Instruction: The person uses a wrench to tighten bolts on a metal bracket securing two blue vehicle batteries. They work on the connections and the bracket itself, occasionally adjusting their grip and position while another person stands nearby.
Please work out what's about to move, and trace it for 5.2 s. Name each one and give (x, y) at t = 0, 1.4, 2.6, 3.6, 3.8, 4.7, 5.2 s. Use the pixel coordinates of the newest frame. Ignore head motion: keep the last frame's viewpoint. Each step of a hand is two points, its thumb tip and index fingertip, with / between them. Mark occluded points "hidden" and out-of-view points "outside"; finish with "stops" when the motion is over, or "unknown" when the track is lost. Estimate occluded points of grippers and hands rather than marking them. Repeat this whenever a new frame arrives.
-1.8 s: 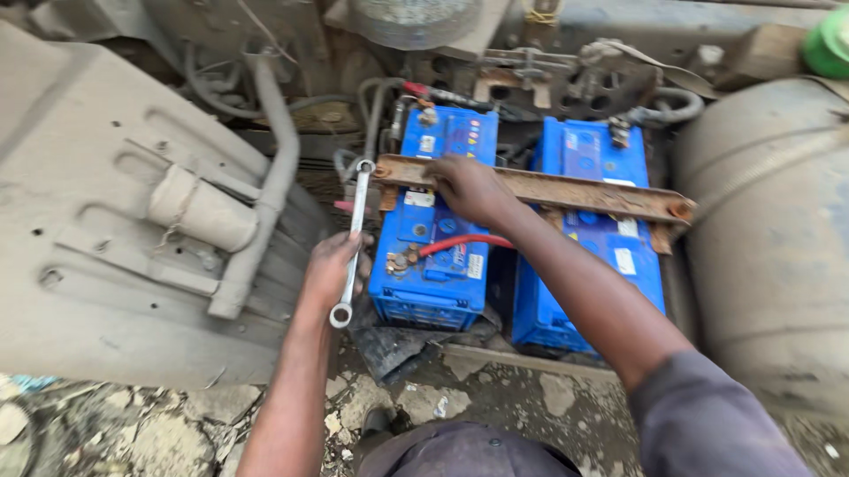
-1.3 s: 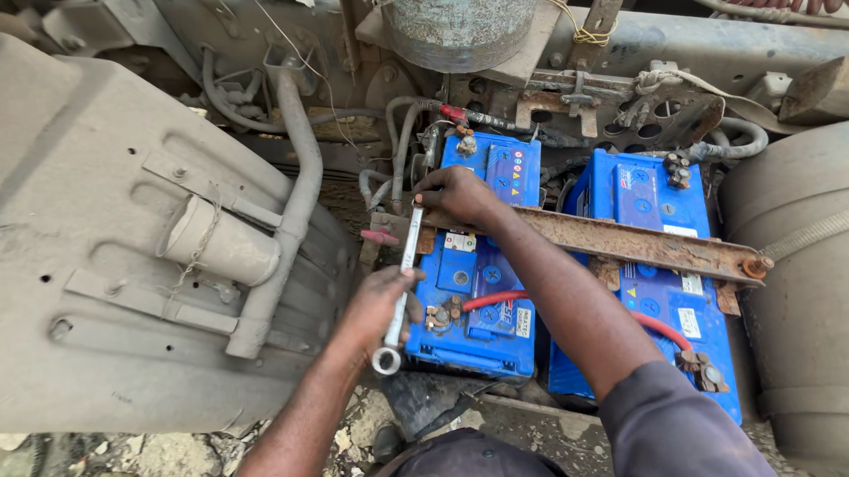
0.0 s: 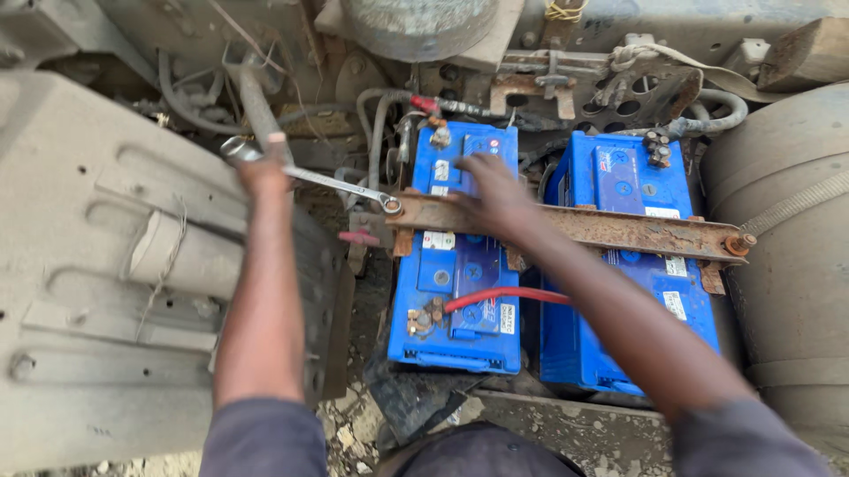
silver ring wrench: (313, 178) (273, 179) (460, 190) (265, 210) (294, 169) (400, 149) (467, 213)
rusty bracket nut: (393, 205) (367, 206) (397, 201) (367, 215) (364, 222) (372, 212) (378, 205)
left hand: (270, 125)/(269, 138) (232, 144)/(246, 146) (553, 169)/(530, 172) (186, 175)/(192, 163) (258, 104)/(260, 104) (446, 66)/(424, 75) (571, 217)/(555, 214)
right hand: (452, 201)/(460, 168) (534, 204)/(545, 212) (572, 187)/(579, 170) (556, 209)/(557, 202) (554, 212)/(555, 204) (556, 199)/(561, 189) (577, 188)/(584, 175)

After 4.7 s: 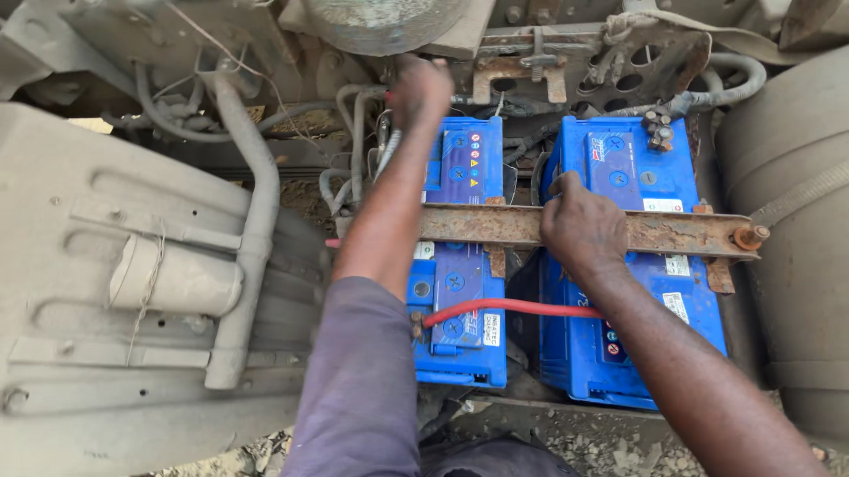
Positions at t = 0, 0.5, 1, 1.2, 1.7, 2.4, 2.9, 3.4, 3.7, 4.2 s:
silver ring wrench: (389, 150) (454, 223) (372, 320) (379, 304) (262, 297) (273, 192) (274, 187) (302, 281) (301, 276) (339, 170)
rusty bracket nut: (361, 222) (363, 216) (352, 229) (354, 221) (358, 228) (365, 213) (376, 226) (368, 210) (371, 211) (378, 229)
left hand: (430, 56)/(408, 67) (567, 223)/(550, 219) (407, 363)/(393, 346) (404, 342)/(395, 332) (244, 309)/(229, 321) (321, 172)/(308, 191) (328, 159)/(308, 185) (341, 225)/(335, 242) (335, 224)/(338, 244) (378, 162)/(368, 173)
right hand: (554, 199)/(559, 187) (576, 186)/(584, 171) (568, 182)/(569, 174) (557, 176)/(559, 171) (548, 193)/(551, 187) (557, 199)/(559, 196) (573, 203)/(574, 201) (568, 192)/(568, 192) (568, 187)/(569, 183) (570, 208)/(571, 207)

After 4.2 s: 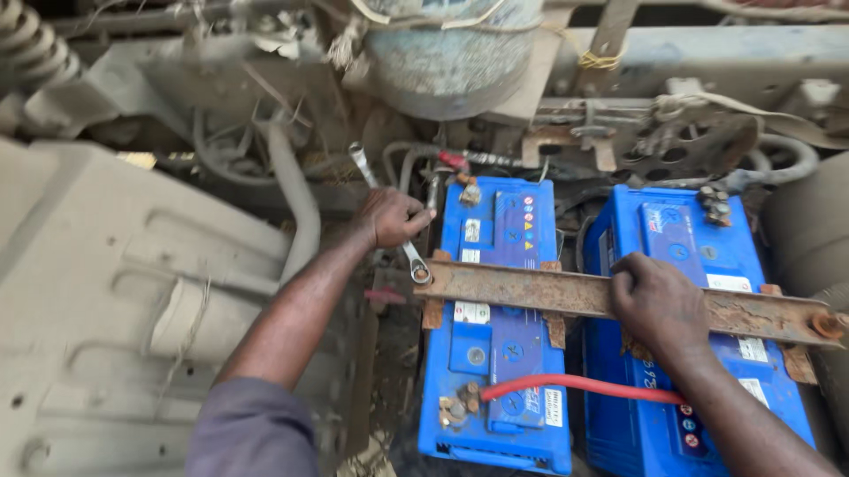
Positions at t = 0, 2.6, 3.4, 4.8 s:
silver ring wrench: (390, 215) (384, 240) hidden (452, 397)
rusty bracket nut: (421, 274) hidden (412, 280) (430, 309)
left hand: (429, 210)/(416, 219) (251, 272)/(241, 271) (415, 129)/(385, 120) outside/(494, 467)

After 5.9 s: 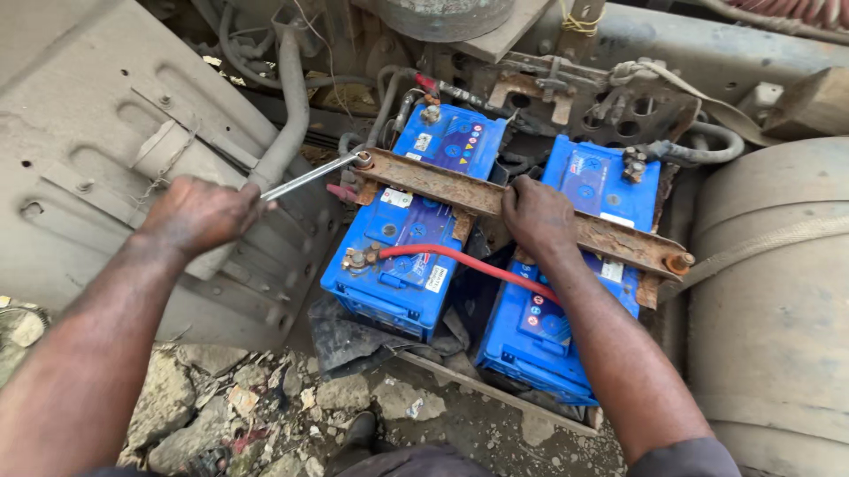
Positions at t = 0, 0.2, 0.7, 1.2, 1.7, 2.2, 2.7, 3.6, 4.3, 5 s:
silver ring wrench: (284, 188) (296, 187) (278, 181) (306, 119) (304, 95) (295, 186) (304, 202) (296, 128) (314, 117) (343, 245)
rusty bracket nut: (363, 159) (371, 153) (367, 157) (376, 162) (379, 167) (376, 164) (374, 164) (375, 165) (381, 158) (381, 158)
left hand: (269, 209)/(244, 201) (287, 183)/(266, 190) (328, 151)/(318, 169) (343, 111)/(326, 127) (341, 83)/(331, 109) (344, 152)/(325, 179) (340, 167)/(328, 182) (333, 119)/(314, 137) (339, 83)/(331, 115) (362, 222)/(367, 236)
right hand: (507, 184)/(517, 187) (510, 186)/(522, 189) (515, 195)/(522, 194) (521, 192)/(529, 195) (526, 194)/(537, 202) (520, 194)/(532, 201) (518, 192)/(529, 198) (513, 189)/(522, 192) (521, 179)/(537, 195) (485, 240)/(495, 226)

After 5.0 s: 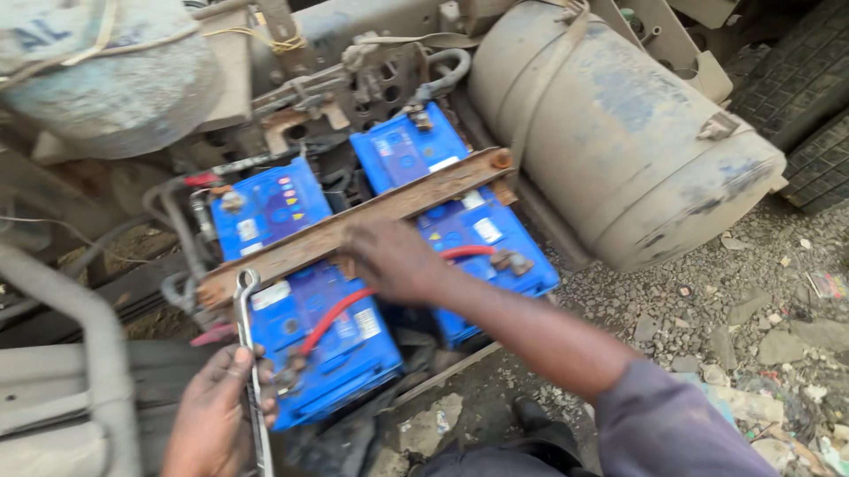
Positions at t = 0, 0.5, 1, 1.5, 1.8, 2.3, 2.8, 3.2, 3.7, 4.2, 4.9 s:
silver ring wrench: (255, 382) (478, 218) (474, 227) (486, 193) (488, 189) (461, 182) (420, 168) (395, 185) (398, 167) (431, 171) (430, 200)
rusty bracket nut: (500, 160) (500, 160) hidden hidden hidden (509, 138) (483, 134) (482, 155) (486, 150) (495, 164) (488, 159)
left hand: (251, 346)/(268, 352) (487, 174)/(488, 190) (487, 223)/(486, 220) (468, 211)/(453, 196) (463, 196)/(452, 200) (403, 189)/(391, 189) (356, 156)/(343, 160) (339, 153)/(333, 161) (363, 142)/(350, 157) (421, 160)/(394, 184) (403, 180)/(393, 211)
right hand: (364, 258)/(361, 241) (502, 149)/(485, 149) (489, 154)/(481, 155) (478, 133)/(463, 132) (466, 131)/(449, 134) (467, 127)/(452, 130) (468, 137)/(453, 141) (485, 143)/(462, 157) (490, 138)/(470, 151) (507, 130)/(471, 149) (480, 142)/(461, 153)

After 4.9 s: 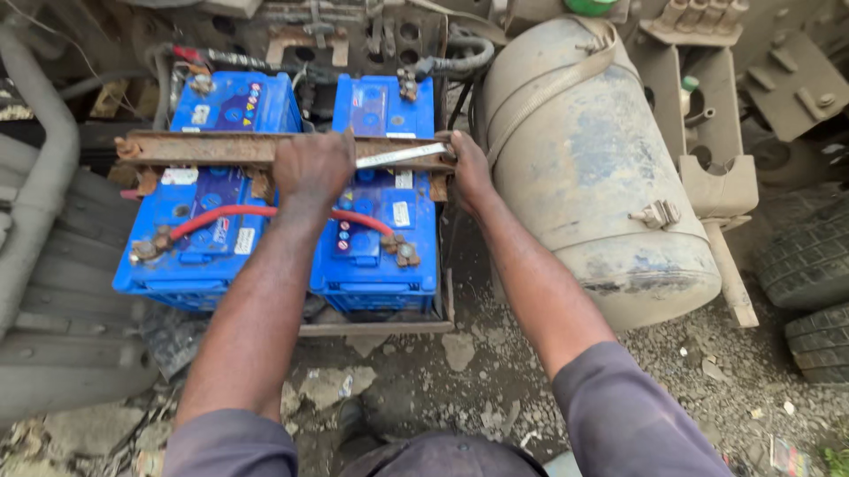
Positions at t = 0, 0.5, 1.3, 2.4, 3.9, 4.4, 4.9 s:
silver ring wrench: (373, 160) (374, 135) (383, 122) (400, 194) (391, 112) (415, 114) (382, 131)
rusty bracket nut: (448, 150) (451, 150) (458, 144) (454, 158) (461, 150) (472, 170) (464, 153)
left hand: (351, 129)/(334, 154) (354, 92)/(338, 115) (358, 90)/(343, 96) (380, 193)/(365, 209) (377, 86)/(360, 86) (407, 78)/(386, 80) (371, 121)/(341, 124)
right hand: (458, 134)/(438, 137) (461, 137)/(442, 140) (473, 135)/(444, 136) (460, 134)/(435, 133) (469, 143)/(448, 135) (474, 154)/(455, 142) (481, 140)/(451, 138)

